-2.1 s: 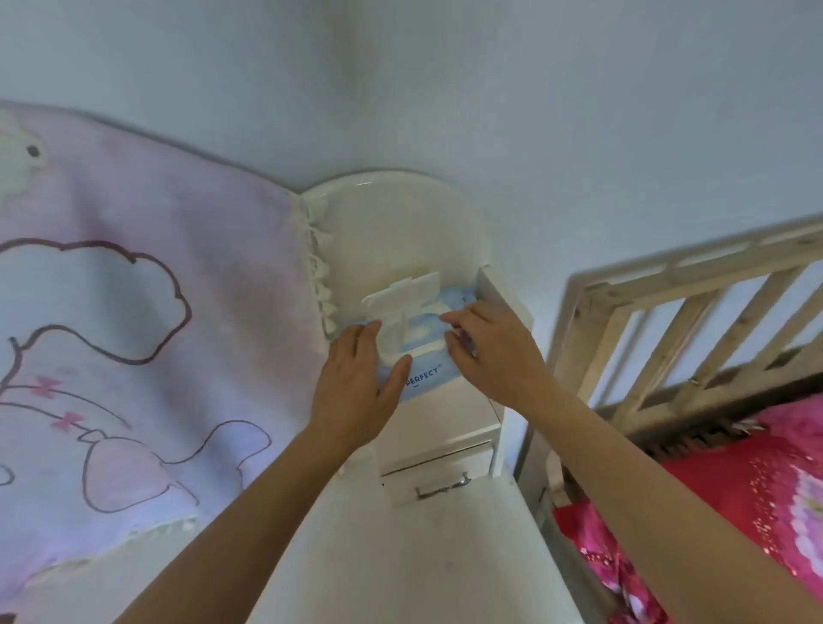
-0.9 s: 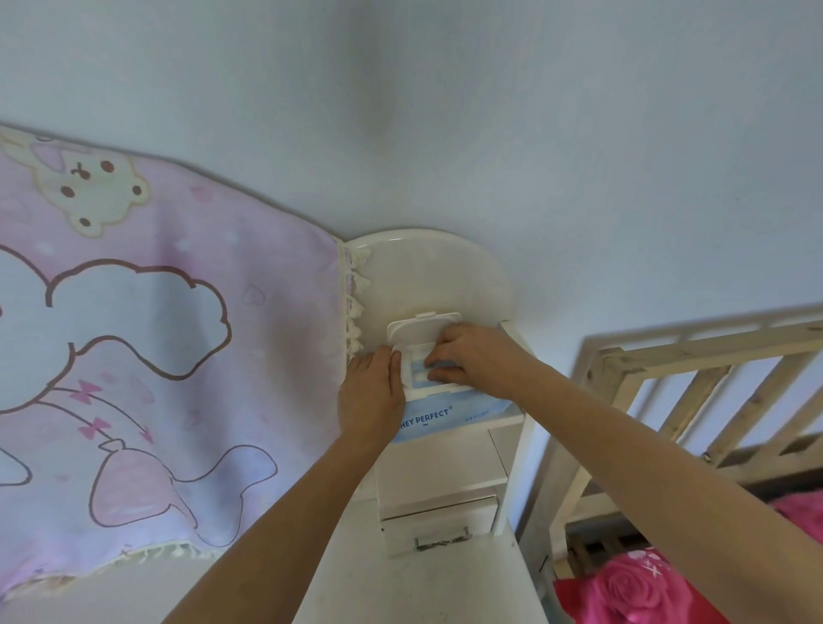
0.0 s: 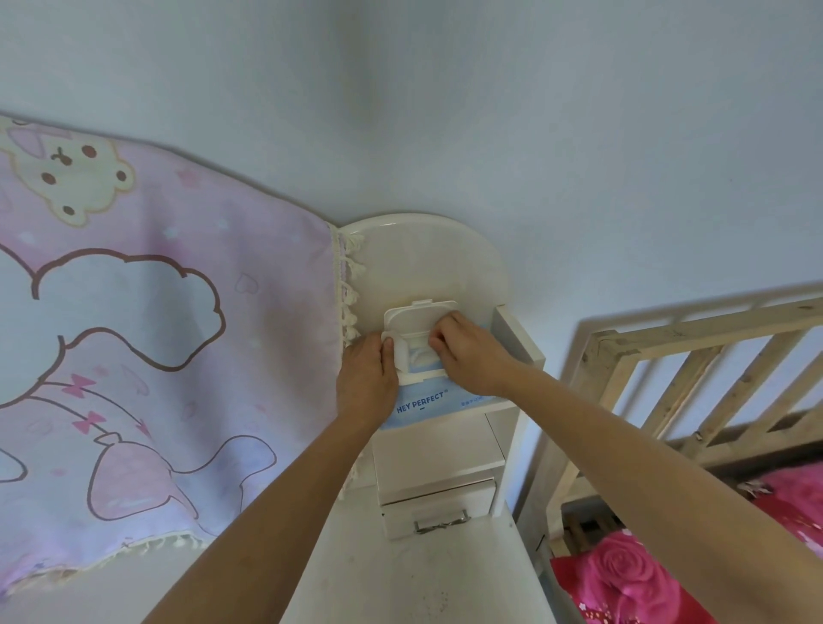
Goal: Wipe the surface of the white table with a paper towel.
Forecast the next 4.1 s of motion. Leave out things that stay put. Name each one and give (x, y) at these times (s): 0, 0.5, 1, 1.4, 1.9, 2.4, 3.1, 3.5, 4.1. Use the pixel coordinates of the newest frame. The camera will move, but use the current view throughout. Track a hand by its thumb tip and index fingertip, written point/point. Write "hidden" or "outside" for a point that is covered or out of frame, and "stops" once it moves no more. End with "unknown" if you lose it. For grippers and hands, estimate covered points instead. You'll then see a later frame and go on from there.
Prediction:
white wet wipe: (418, 345) (426, 348) (439, 272) (512, 466) (443, 534) (415, 552) (495, 586) (479, 616) (416, 588)
left hand: (384, 339)/(387, 358) (383, 342)/(385, 359) (385, 351)/(384, 365) (370, 404)/(364, 387) (402, 525)/(383, 476) (380, 557)/(375, 572) (426, 596)/(429, 593) (375, 600)/(379, 590) (343, 613)/(354, 590)
right hand: (435, 339)/(440, 345) (429, 350)/(433, 345) (527, 207)/(502, 225) (486, 409)/(487, 387) (450, 482)/(435, 446) (425, 503)/(420, 495) (542, 524)/(536, 535) outside (432, 579)/(425, 566)

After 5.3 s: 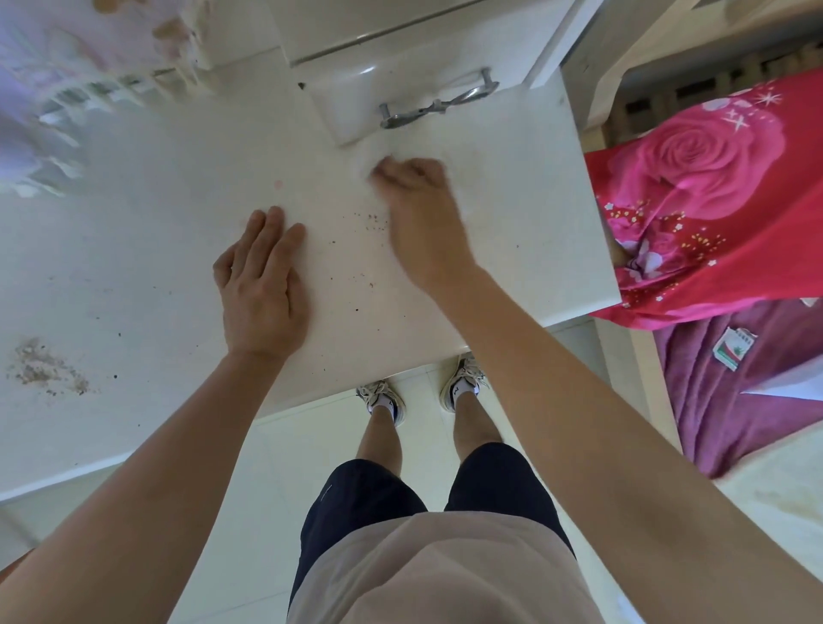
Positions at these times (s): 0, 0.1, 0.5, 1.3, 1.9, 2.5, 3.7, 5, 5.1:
white wet wipe: (373, 165) (340, 181) (528, 89) (402, 165) (489, 180) (487, 228) (284, 275) (392, 243) (359, 250)
left hand: (280, 261)/(292, 228) (280, 260)/(292, 226) (278, 262)/(292, 226) (282, 258)/(283, 235) (214, 303)/(218, 273) (198, 313)/(208, 283) (181, 375)/(185, 321) (33, 335)/(48, 290) (14, 324)/(29, 279)
right hand: (409, 207)/(378, 175) (385, 211)/(351, 191) (538, 144)/(539, 102) (408, 223)/(412, 173) (486, 226)/(504, 177) (516, 192)/(525, 153) (318, 304)/(303, 260) (393, 297)/(408, 250) (362, 314)/(377, 262)

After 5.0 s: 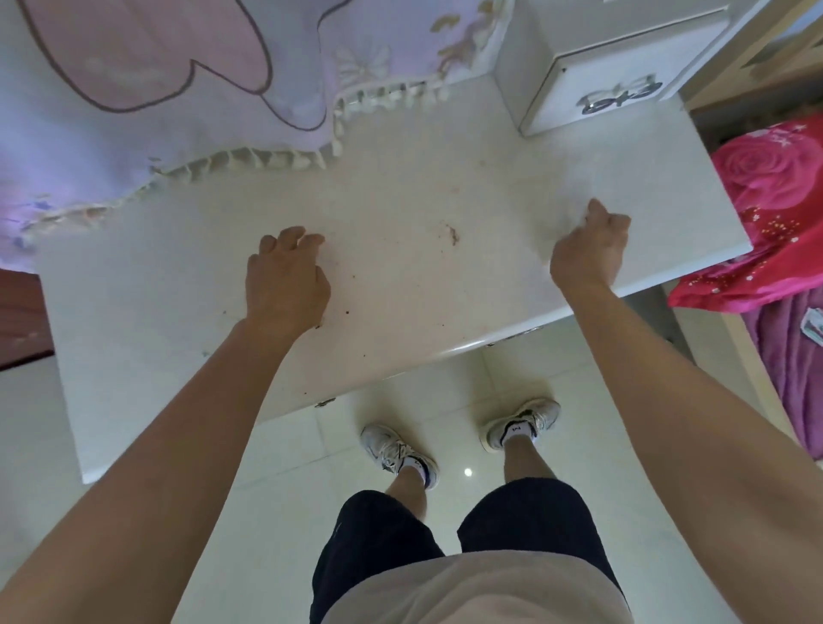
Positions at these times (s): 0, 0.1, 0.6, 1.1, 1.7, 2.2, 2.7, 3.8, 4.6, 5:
white wet wipe: (581, 199) (551, 208) (439, 194) (338, 204) (326, 165) (421, 126) (321, 225) (423, 262) (396, 216) (373, 219)
left hand: (306, 266)/(313, 235) (289, 258)/(296, 228) (261, 256)/(256, 230) (264, 253)/(260, 225) (263, 245)/(263, 220) (258, 251)/(264, 223) (193, 324)/(203, 287) (209, 332)/(199, 311) (220, 340)/(201, 310) (173, 364)/(158, 323)
right hand: (582, 242)/(590, 207) (551, 260)/(560, 220) (477, 203)/(471, 167) (377, 237)/(353, 210) (361, 179)/(336, 167) (453, 160)/(431, 115) (368, 227)/(338, 189) (437, 323)/(434, 277) (406, 275)/(400, 226) (409, 233)/(395, 195)

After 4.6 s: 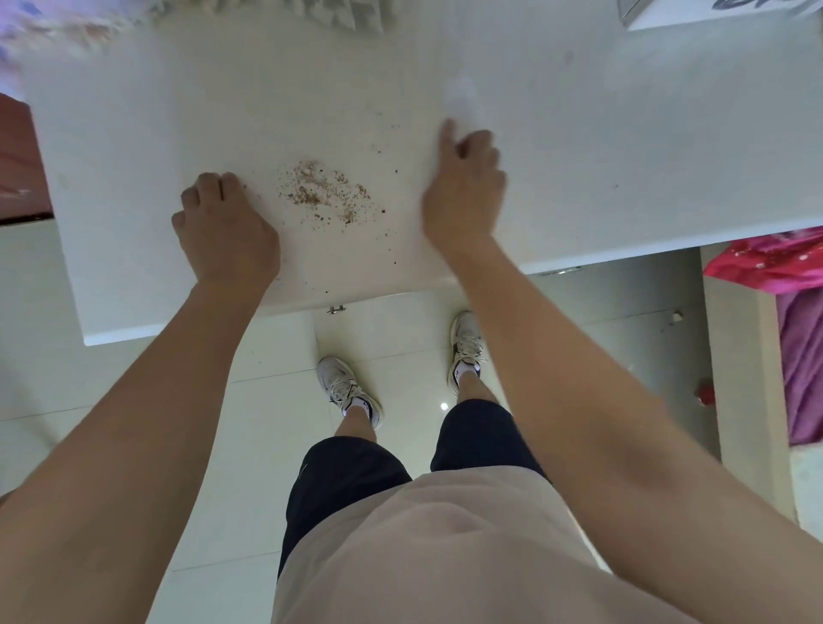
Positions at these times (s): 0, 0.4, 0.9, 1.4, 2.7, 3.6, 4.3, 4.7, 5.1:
white wet wipe: (458, 106) (429, 104) (245, 153) (180, 98) (57, 90) (141, 193) (344, 136) (253, 137) (435, 147)
left hand: (239, 219)/(219, 180) (186, 234)/(171, 184) (123, 243)/(73, 209) (57, 242)/(65, 211) (36, 319)/(55, 281) (75, 284)/(63, 271) (114, 281)/(54, 271) (119, 283)/(54, 270) (123, 284)/(53, 270)
right hand: (454, 181)/(458, 121) (469, 129)/(461, 78) (310, 174)/(267, 142) (266, 119)/(216, 88) (74, 110)/(96, 123) (175, 177)/(147, 186) (352, 175)/(354, 124) (286, 149)/(263, 108) (449, 209)/(446, 151)

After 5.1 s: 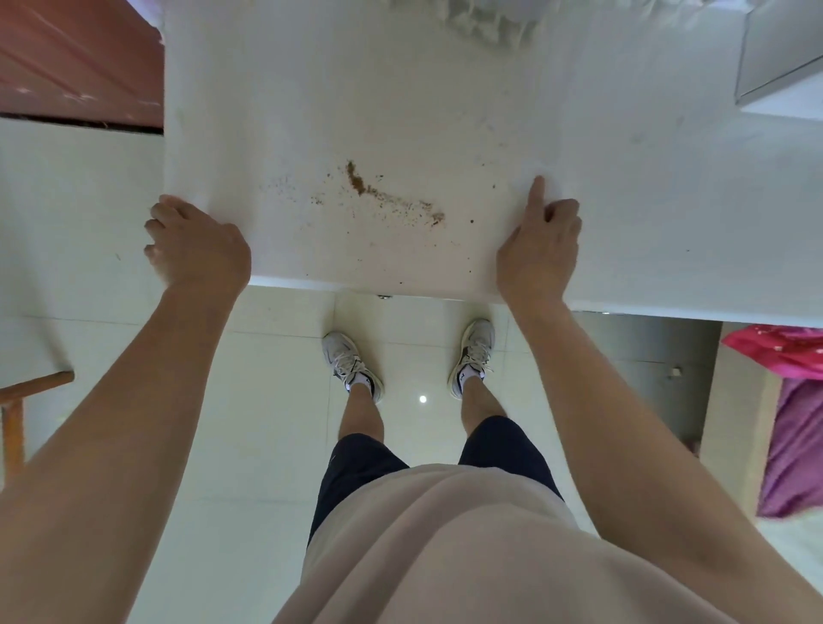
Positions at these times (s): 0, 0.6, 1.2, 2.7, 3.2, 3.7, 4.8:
white wet wipe: (538, 174) (513, 150) (363, 122) (458, 184) (289, 166) (315, 118) (265, 123)
left hand: (215, 229)/(155, 201) (220, 242)/(185, 203) (222, 247)/(186, 202) (181, 253)/(182, 213) (153, 258)/(183, 211) (164, 264)/(180, 210) (164, 282)/(184, 207)
right hand: (533, 234)/(545, 180) (514, 202)/(522, 147) (404, 175)/(379, 116) (451, 230)/(466, 189) (323, 205)/(297, 155) (346, 169)/(328, 109) (325, 147)/(276, 115)

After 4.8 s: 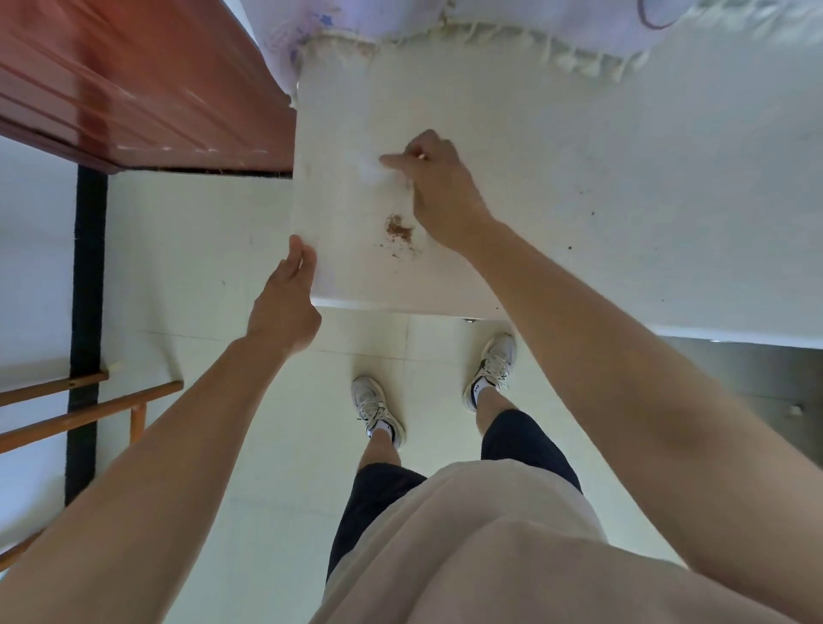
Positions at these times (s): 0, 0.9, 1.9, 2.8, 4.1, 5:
white wet wipe: (379, 167) (302, 195) (462, 180) (602, 271) (333, 161) (258, 246)
left hand: (289, 306)/(306, 242) (265, 307)/(290, 275) (297, 288)/(294, 275) (296, 301)/(289, 269) (290, 284)/(290, 278) (292, 285)/(291, 271)
right hand: (431, 185)/(389, 160) (324, 230)/(317, 197) (477, 208)/(481, 160) (577, 309)/(614, 280) (348, 211)/(340, 160) (290, 223)/(258, 213)

